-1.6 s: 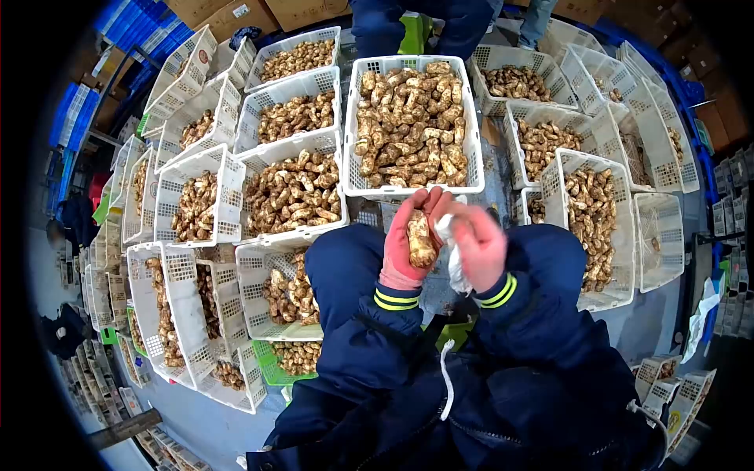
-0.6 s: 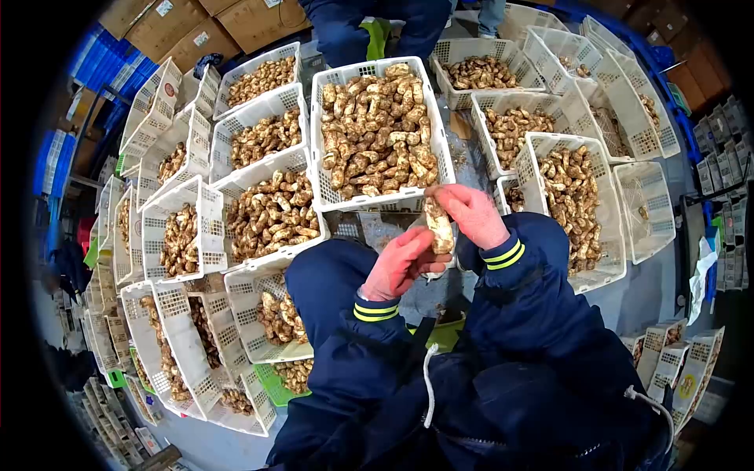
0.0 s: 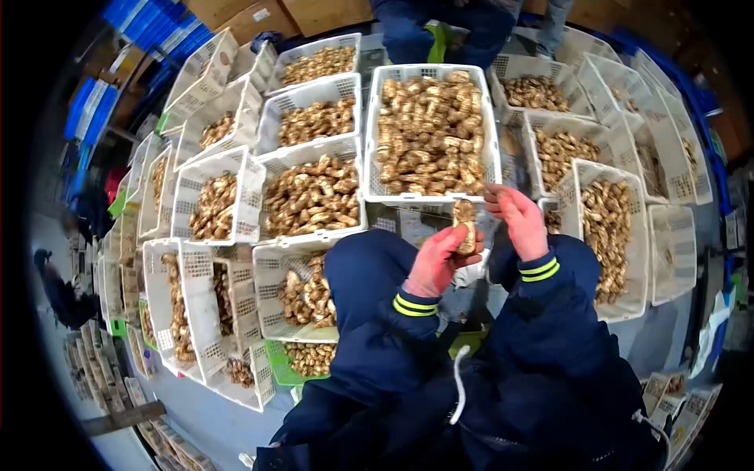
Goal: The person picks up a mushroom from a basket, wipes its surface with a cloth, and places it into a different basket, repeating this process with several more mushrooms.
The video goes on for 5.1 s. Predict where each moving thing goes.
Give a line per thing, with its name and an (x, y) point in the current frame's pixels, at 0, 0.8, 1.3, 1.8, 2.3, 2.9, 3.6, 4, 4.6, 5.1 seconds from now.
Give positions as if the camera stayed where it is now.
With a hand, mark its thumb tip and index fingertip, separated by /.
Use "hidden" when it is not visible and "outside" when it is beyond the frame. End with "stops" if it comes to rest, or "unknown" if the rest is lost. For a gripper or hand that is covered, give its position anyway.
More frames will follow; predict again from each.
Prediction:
thick brown mushroom: hidden hidden (469, 169) (446, 191) (422, 203) (436, 208) (446, 200) (447, 197) (467, 180) (464, 184)
left hand: (455, 226)/(471, 225) (441, 215)/(461, 208) (437, 207)/(455, 205) (438, 204)/(461, 200) (425, 209)/(438, 202) (438, 212)/(450, 211) (428, 207)/(461, 219) (432, 210)/(461, 210) (429, 210)/(442, 204) (435, 211)/(448, 206)
right hand: (501, 196)/(491, 184) (495, 125)/(485, 117) (465, 164)/(466, 156) (463, 202)/(457, 176) (485, 170)/(476, 161) (466, 184)/(456, 172) (454, 210)/(443, 175) (458, 208)/(446, 170) (470, 179)/(467, 149) (468, 186)/(456, 156)

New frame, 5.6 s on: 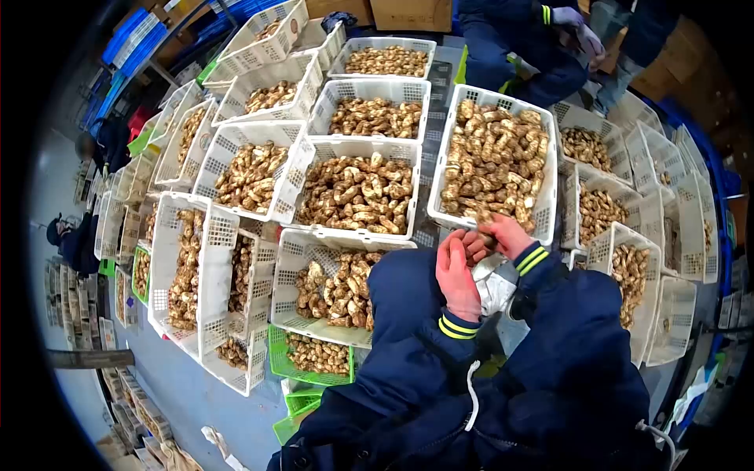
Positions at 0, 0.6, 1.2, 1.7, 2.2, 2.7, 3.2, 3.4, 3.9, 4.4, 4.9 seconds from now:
small round-capped mushroom: hidden hidden (512, 199) (484, 241) (481, 245) (449, 206) hidden hidden hidden hidden hidden
long thick mushroom: hidden hidden hidden hidden hidden hidden (514, 199) (513, 202) (526, 225) (532, 223) (509, 247)
left hand: (453, 239)/(459, 229) (471, 239)/(478, 233) (488, 242)/(495, 239) (485, 236)/(497, 234) (486, 241)/(491, 239) (461, 240)/(452, 234) (484, 243)/(489, 238) (489, 244)/(496, 240) (500, 239)/(514, 243) (509, 239)/(517, 235) (498, 237)/(522, 245)
right hand: (482, 219)/(481, 212) (529, 179)/(524, 175) (511, 198)/(512, 195) (514, 252)/(512, 242) (518, 243)/(510, 234) (447, 206)/(450, 192) (510, 205)/(516, 190) (513, 202)/(514, 191) (545, 218)/(528, 193) (546, 216)/(535, 197) (518, 230)/(499, 227)

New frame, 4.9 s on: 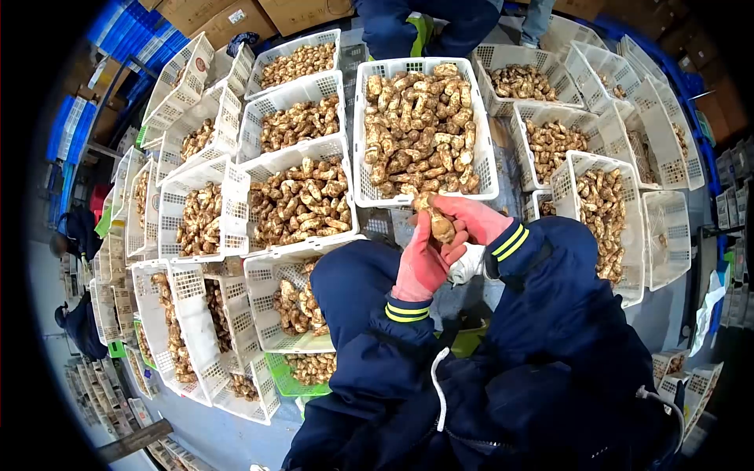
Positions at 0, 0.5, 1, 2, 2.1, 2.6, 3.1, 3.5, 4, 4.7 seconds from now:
long thick mushroom: (435, 219) (418, 216) (417, 215) (413, 207) (410, 211) (416, 212) (416, 210) (413, 217) (420, 219) (421, 220)
left hand: (418, 212)/(448, 212) (414, 213)/(433, 210) (405, 210)/(425, 202) (424, 215)/(422, 216) (421, 214)/(421, 212) (414, 216)/(429, 210) (397, 210)/(425, 200) (387, 208)/(406, 193) (417, 210)/(421, 197) (401, 209)/(420, 198)
right hand: (438, 198)/(420, 200) (442, 228)/(438, 215) (448, 217)/(441, 201) (437, 237)/(448, 229) (437, 238)/(447, 233) (441, 226)/(445, 215) (428, 230)/(426, 196) (450, 203)/(433, 206) (447, 233)/(452, 220) (450, 230)/(449, 223)

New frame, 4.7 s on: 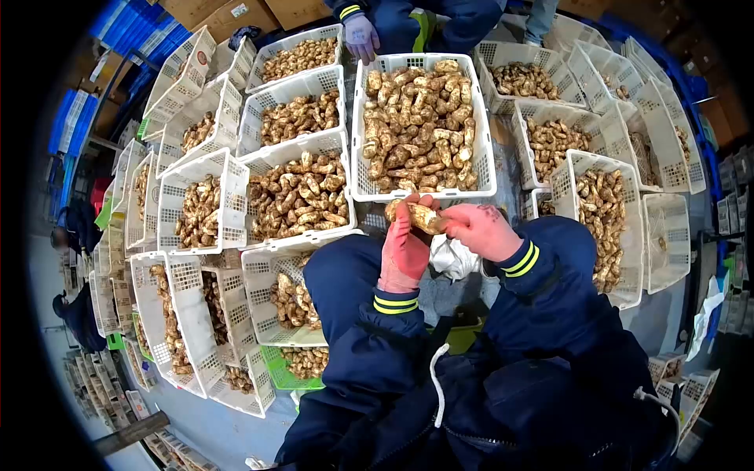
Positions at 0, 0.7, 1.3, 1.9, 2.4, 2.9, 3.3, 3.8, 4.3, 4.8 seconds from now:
long thick mushroom: (416, 215) (440, 202) (284, 206) hidden hidden hidden hidden hidden hidden hidden
slender brown-capped mushroom: hidden hidden hidden hidden hidden (405, 179) (415, 158) (432, 199) (415, 205) (415, 213)
left hand: (396, 204)/(415, 194) (400, 209)/(414, 203) (380, 218)/(389, 213) (376, 227)/(390, 215) (385, 223)/(398, 215) (373, 225)/(388, 217) (383, 222)/(388, 212) (434, 213)/(445, 216) (399, 206)/(429, 194) (383, 205)/(405, 192)
right hand: (445, 226)/(444, 219) (439, 206)/(427, 177) (282, 205)/(285, 175) (450, 141)/(447, 142) (417, 172)/(426, 162) (406, 173)/(427, 174) (426, 156)/(428, 136) (470, 190)/(462, 171) (434, 232)/(434, 240) (441, 231)/(452, 221)

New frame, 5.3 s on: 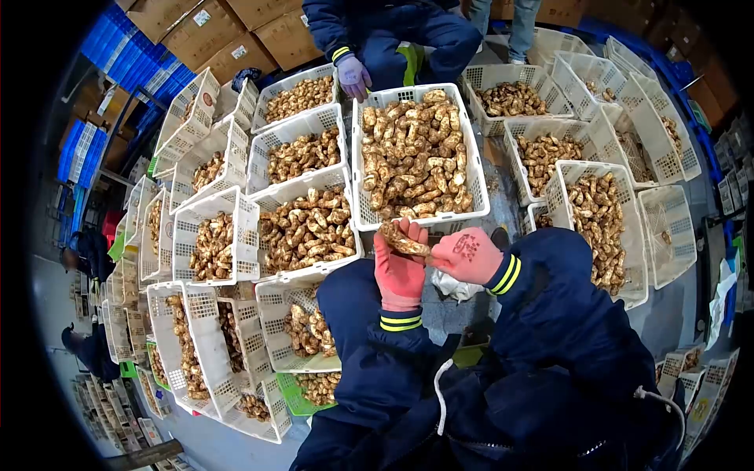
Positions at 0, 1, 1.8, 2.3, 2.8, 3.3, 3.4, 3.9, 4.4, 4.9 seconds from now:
slender brown-capped mushroom: (405, 241) (414, 241) (416, 222) (416, 234) (450, 218) (436, 226) (427, 226) (186, 344) hidden hidden
left hand: (376, 234)/(394, 219) (398, 237)/(402, 220) (407, 236)/(428, 224) (421, 237)/(428, 234) (446, 245)/(454, 244) (439, 248)/(449, 244) (432, 255)/(443, 249) (196, 353)/(202, 342) (192, 303)/(195, 285) (376, 246)/(393, 237)
right hand: (435, 260)/(445, 251) (436, 255)/(446, 253) (440, 231)/(432, 244) (453, 211)/(441, 214) (465, 193)/(451, 179) (439, 229)/(426, 189) (428, 231)/(415, 198) (391, 208)/(380, 215) (414, 177)/(403, 181) (397, 193)/(401, 172)

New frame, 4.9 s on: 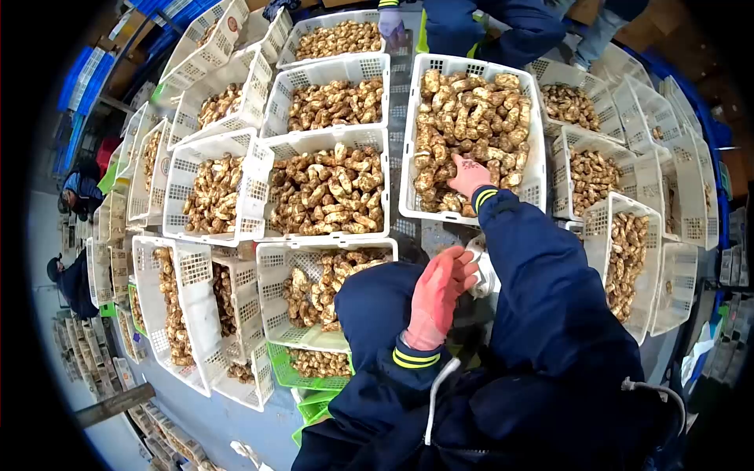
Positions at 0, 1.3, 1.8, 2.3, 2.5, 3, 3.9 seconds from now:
large-capped brown mushroom: (451, 170) (332, 276) hidden hidden hidden hidden hidden
brown round-capped mushroom: hidden hidden hidden hidden hidden (445, 175) (246, 362)
left hand: (444, 257)/(458, 245) (313, 294)/(335, 251) (203, 303)/(218, 279) (458, 257)/(476, 248) (443, 256)/(455, 246) (317, 297)/(336, 274) (246, 371)/(255, 353)
right hand: (448, 178)/(456, 154) (498, 194)/(496, 193) (437, 203)/(436, 191) (465, 178)/(461, 165) (440, 178)/(442, 163) (443, 178)/(454, 162) (230, 319)/(228, 304)

